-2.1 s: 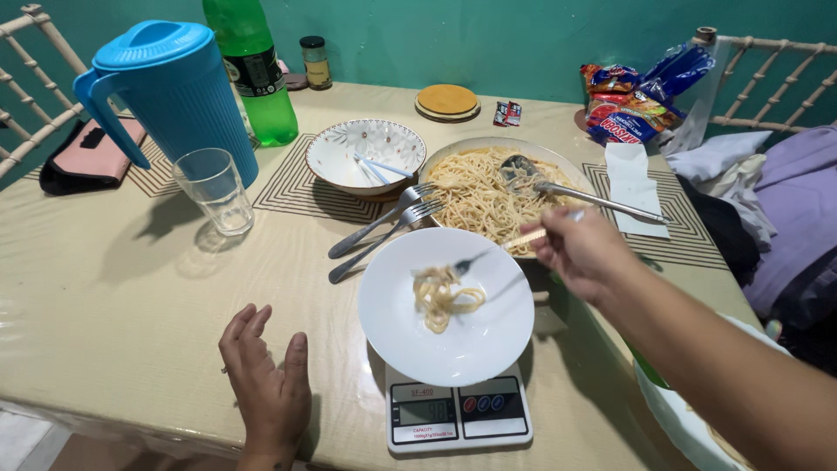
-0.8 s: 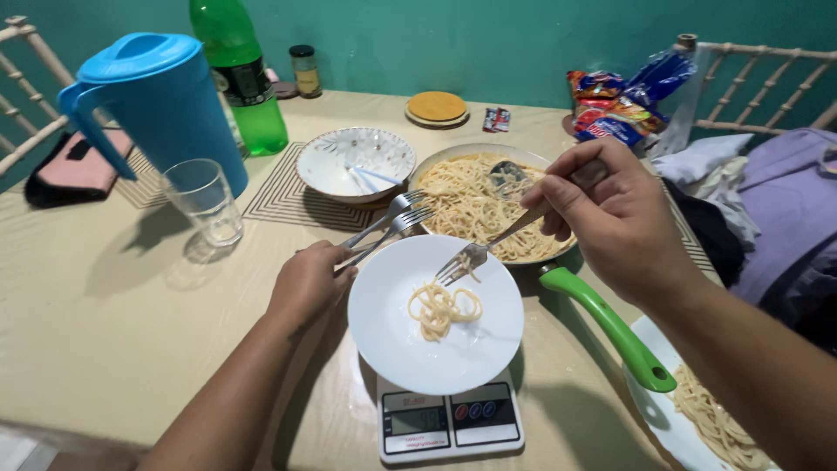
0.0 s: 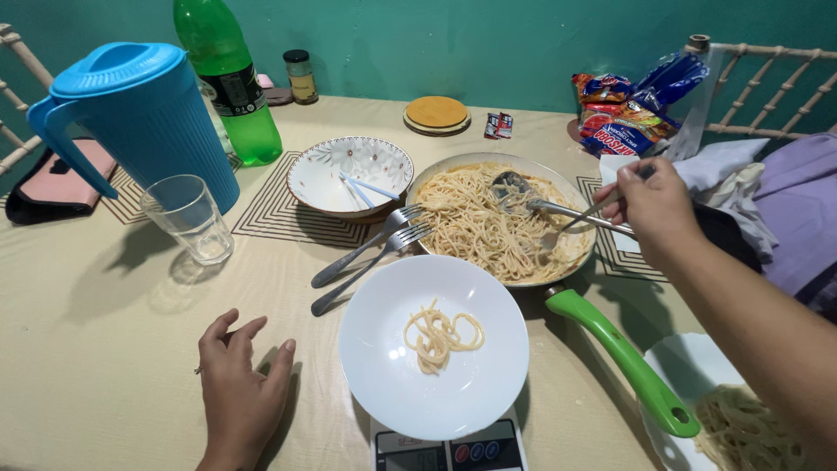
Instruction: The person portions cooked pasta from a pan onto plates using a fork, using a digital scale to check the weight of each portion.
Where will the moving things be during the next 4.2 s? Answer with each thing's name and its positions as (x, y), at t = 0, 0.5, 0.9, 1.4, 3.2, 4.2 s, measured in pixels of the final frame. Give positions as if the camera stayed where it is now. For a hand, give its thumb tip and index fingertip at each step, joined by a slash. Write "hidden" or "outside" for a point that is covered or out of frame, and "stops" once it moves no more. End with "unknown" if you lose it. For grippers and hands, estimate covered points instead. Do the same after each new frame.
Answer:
metal serving fork: (585, 215) (583, 192) (567, 227) (561, 216) hidden (472, 300)
right hand: (625, 172)/(624, 173) (635, 165)/(628, 167) (601, 185)/(599, 190) (619, 210)/(596, 215) unknown

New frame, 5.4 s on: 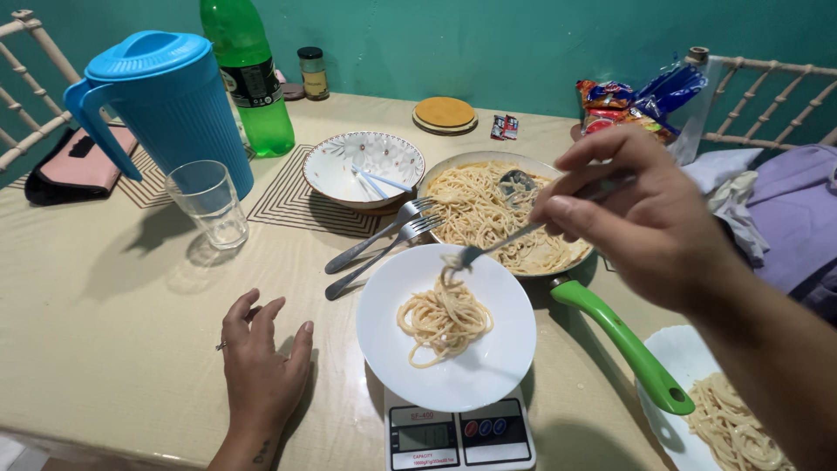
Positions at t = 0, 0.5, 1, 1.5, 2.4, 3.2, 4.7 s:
metal serving fork: (523, 232) (502, 267) (496, 276) (540, 222) (594, 195) (570, 229) (569, 204)
right hand: (564, 210)/(567, 169) (525, 233)/(527, 227) (509, 270)/(511, 260) (586, 185)/(581, 175) (634, 165)/(641, 161) (616, 219)/(600, 223) (616, 207)/(602, 207)

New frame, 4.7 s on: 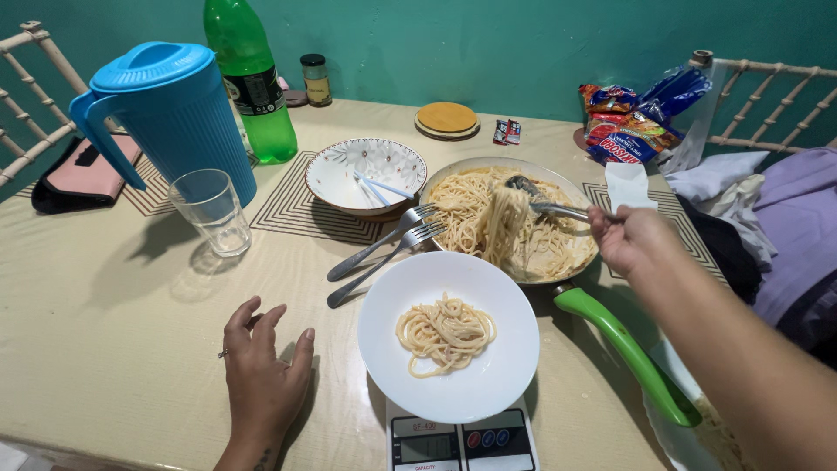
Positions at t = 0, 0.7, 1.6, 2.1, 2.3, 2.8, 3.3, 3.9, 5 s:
metal serving fork: (573, 212) (633, 77) (551, 239) (585, 185) (610, 152) (683, 20) (611, 97) (502, 282) (533, 297)
right hand: (620, 214)/(606, 214) (709, 74)/(688, 74) (603, 234)/(587, 234) (646, 186)/(631, 183) (671, 156)/(657, 152) (745, 29)/(727, 32) (700, 86)/(681, 98) (532, 259)/(537, 251) (600, 252)/(610, 239)

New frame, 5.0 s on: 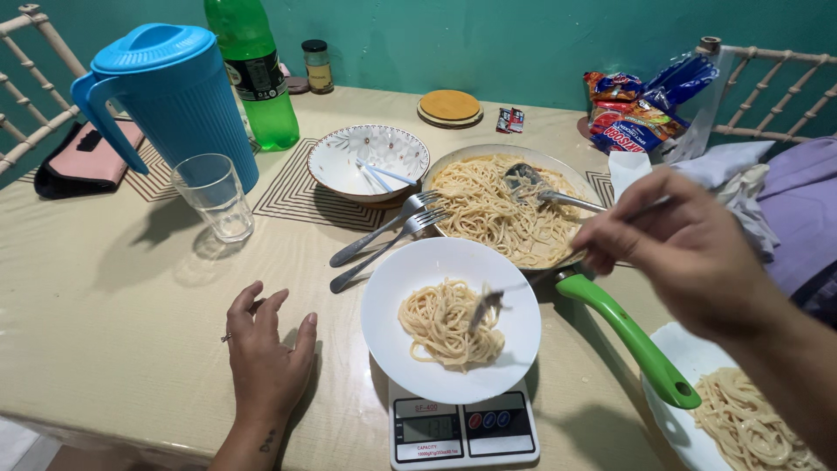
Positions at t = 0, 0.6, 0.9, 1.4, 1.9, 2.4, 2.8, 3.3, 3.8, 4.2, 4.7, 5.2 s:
metal serving fork: (539, 276) (514, 230) (539, 204) (614, 135) (584, 202) (576, 191) (580, 178) (569, 197) (593, 138) (632, 78) (606, 107) (570, 148)
right hand: (608, 232)/(618, 218) (551, 192)/(563, 184) (584, 163)/(595, 155) (665, 107)/(666, 111) (610, 178)/(617, 181) (624, 190)/(612, 191) (615, 149)/(628, 147) (614, 200)/(600, 201) (645, 144)/(635, 139) (695, 83)/(686, 81) outside (647, 109)/(628, 120)

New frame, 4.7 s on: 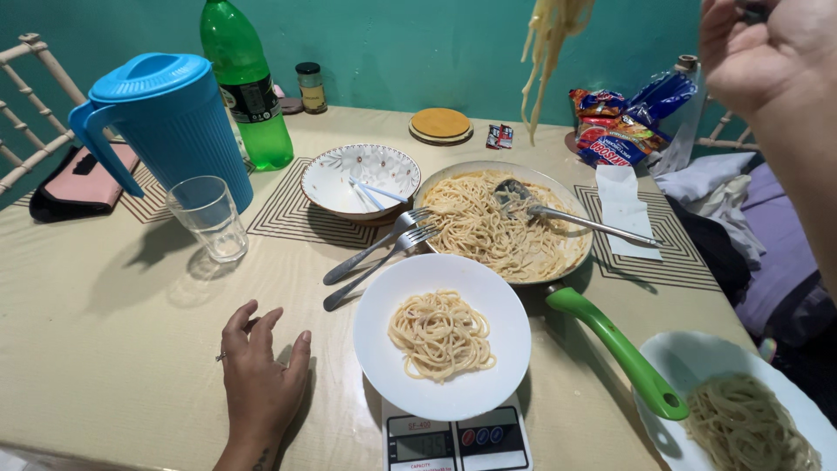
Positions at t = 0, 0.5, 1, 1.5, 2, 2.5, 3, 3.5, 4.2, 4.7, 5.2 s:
metal serving fork: (586, 127) (552, 168) (503, 265) (502, 290) (527, 272) (584, 215) (517, 308) (530, 301) (516, 295) (558, 271) (513, 265)
right hand: (736, 17)/(729, 25) (623, 131)/(606, 141) (550, 229)/(559, 221) (529, 299)/(527, 274) (574, 278)/(576, 254) (663, 209)/(675, 195) (572, 281)/(579, 275) (576, 267)/(587, 265) (569, 277)/(586, 264) (603, 242)/(616, 243) (560, 232)/(574, 231)

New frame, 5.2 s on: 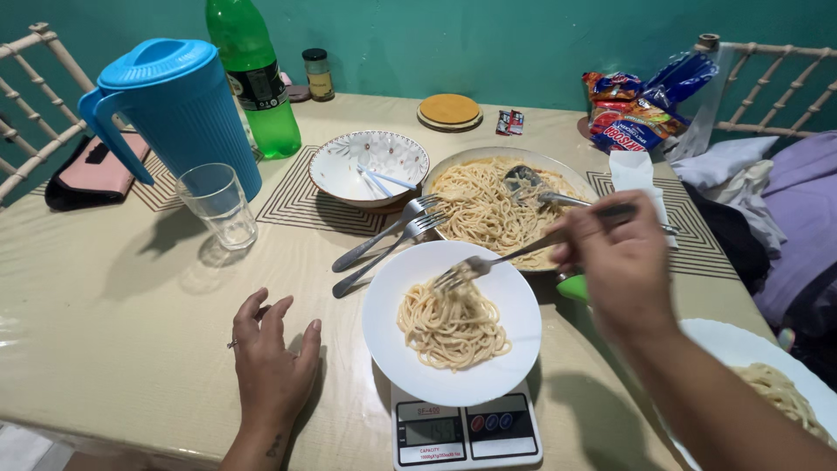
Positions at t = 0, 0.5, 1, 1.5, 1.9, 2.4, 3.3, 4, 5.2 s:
metal serving fork: (523, 250) (574, 244) (573, 214) (601, 198) (595, 199) (622, 198) (586, 221) (592, 174) (632, 135)
right hand: (572, 215)/(587, 215) (630, 207)/(651, 202) (641, 191)/(645, 190) (645, 160)/(656, 159) (632, 172)/(643, 169) (643, 152)/(650, 149) (628, 186)/(637, 185) (658, 158)/(638, 162) (735, 116)/(708, 119)

